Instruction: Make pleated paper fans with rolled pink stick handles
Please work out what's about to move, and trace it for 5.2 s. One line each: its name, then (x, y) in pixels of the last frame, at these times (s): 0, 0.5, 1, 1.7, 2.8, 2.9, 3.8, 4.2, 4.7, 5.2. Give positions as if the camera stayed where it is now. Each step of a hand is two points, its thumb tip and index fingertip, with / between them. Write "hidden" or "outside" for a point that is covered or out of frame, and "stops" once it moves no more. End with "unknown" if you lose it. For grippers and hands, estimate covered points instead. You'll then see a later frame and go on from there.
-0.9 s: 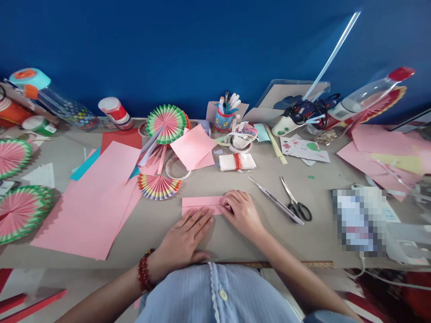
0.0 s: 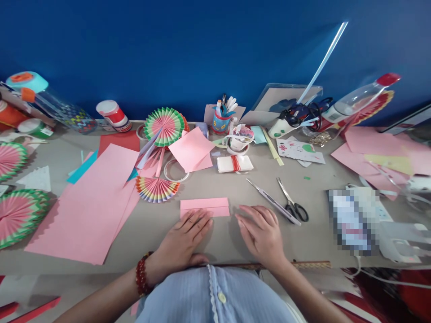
left hand: (210, 263)/(212, 221) (198, 264)/(203, 224) (178, 243)/(186, 225) (195, 218)/(202, 212) (193, 208)/(192, 209) stops
right hand: (239, 223)/(230, 216) (221, 226)/(212, 217) (222, 226)/(213, 218) (222, 215)/(218, 214) (226, 207)/(224, 211) stops

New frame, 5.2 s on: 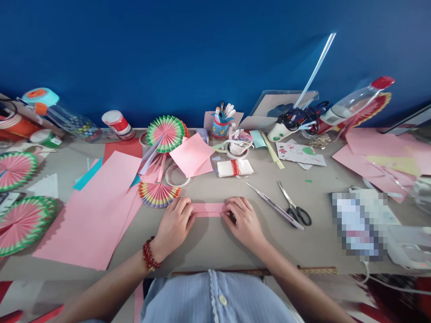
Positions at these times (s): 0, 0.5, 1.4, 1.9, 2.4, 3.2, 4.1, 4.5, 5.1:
pink paper folded into a narrow strip: (208, 210) (208, 210) (207, 210) (206, 210) (207, 210) (207, 209) (215, 213) (215, 212) (217, 217)
left hand: (193, 213)/(193, 214) (193, 213)/(194, 212) (191, 213)/(191, 211) (182, 213)/(182, 214) (207, 239)/(212, 213) unknown
right hand: (226, 211)/(225, 215) (226, 212)/(225, 216) (226, 211)/(224, 214) (225, 211)/(224, 213) (225, 211)/(223, 212) (238, 221)/(230, 214) (223, 235)/(215, 226) (223, 236)/(216, 226) (244, 227)/(232, 217)

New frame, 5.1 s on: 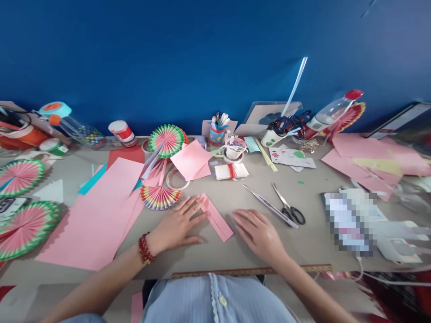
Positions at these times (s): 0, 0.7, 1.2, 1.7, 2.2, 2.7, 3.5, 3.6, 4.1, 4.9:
pink paper folded into a narrow strip: (215, 218) (206, 217) stops
left hand: (203, 242)/(211, 214) (202, 229)/(204, 225) (191, 222)/(192, 223) (190, 217)/(191, 220) (190, 216)/(190, 219) (190, 216)/(190, 218) (188, 215)/(188, 209) (188, 215)/(187, 207) (187, 216)/(186, 207) (186, 216)/(188, 216)
right hand: (241, 227)/(230, 218) (212, 218)/(212, 222) (220, 223)/(218, 225) (221, 216)/(221, 220) (221, 215)/(221, 219) (221, 214)/(222, 219) (221, 214)/(222, 218) (221, 214)/(222, 218) (222, 214)/(223, 218) (225, 215)/(221, 216)

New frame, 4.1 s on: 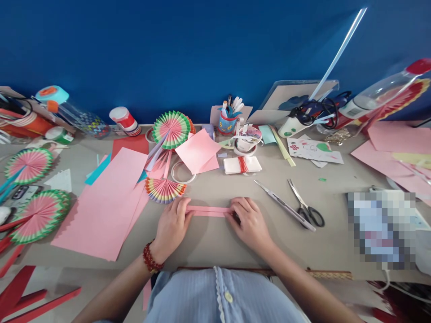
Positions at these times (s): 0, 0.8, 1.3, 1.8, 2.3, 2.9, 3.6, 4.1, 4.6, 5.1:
left hand: (192, 211)/(192, 202) (191, 211)/(194, 211) (195, 216)/(205, 206) (213, 254)/(218, 214) (194, 250)/(199, 215) (190, 245)/(194, 215) (194, 216)/(199, 215) (195, 208)/(202, 208) (210, 230)/(218, 207) (195, 236)/(198, 208)
right hand: (230, 211)/(230, 215) (234, 213)/(229, 213) (232, 215)/(222, 213) (225, 221)/(217, 214) (239, 225)/(228, 216) (227, 224)/(219, 213) (230, 214)/(226, 215) (227, 207)/(228, 210) (226, 214)/(217, 207) (235, 219)/(229, 208)

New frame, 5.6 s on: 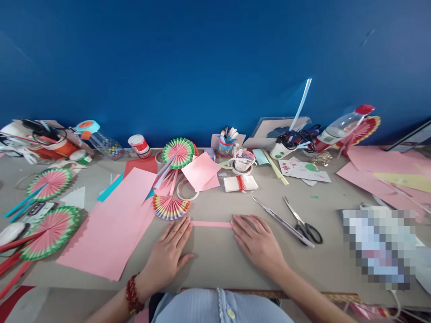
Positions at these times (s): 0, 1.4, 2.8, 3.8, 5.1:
pink paper folded into a narrow strip: (211, 224) (217, 229) (231, 211) (194, 221) (219, 198)
small pink paper square: (201, 171) (201, 171) (201, 171) (200, 172) (216, 232)
left hand: (193, 253)/(194, 225) (214, 228)/(211, 235) (215, 224)/(217, 228) (184, 230)/(181, 221) (199, 244)/(207, 248)
right hand: (238, 234)/(230, 224) (221, 229)/(221, 233) (238, 223)/(228, 211) (212, 185)/(204, 176) (229, 250)/(220, 246)

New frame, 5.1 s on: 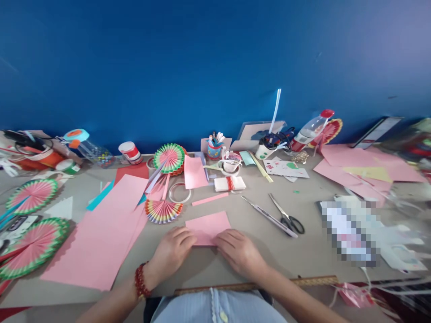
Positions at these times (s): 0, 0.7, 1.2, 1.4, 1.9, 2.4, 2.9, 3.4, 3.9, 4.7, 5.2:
left hand: (192, 243)/(200, 246) (195, 244)/(204, 229) (214, 269)/(213, 232) (214, 267)/(212, 232) (213, 266)/(212, 231) (214, 266)/(211, 230) (213, 264)/(211, 230) (214, 264)/(211, 230) (215, 274)/(212, 230) (194, 272)/(194, 233) (189, 249)/(190, 236)
right hand: (220, 246)/(212, 243) (225, 225)/(223, 228) (224, 222)/(222, 223) (223, 221)/(222, 222) (223, 221)/(222, 222) (225, 221)/(223, 219) (226, 219)/(223, 217) (226, 219)/(222, 216) (224, 226)/(216, 218) (235, 243)/(226, 232) (230, 227)/(227, 214)

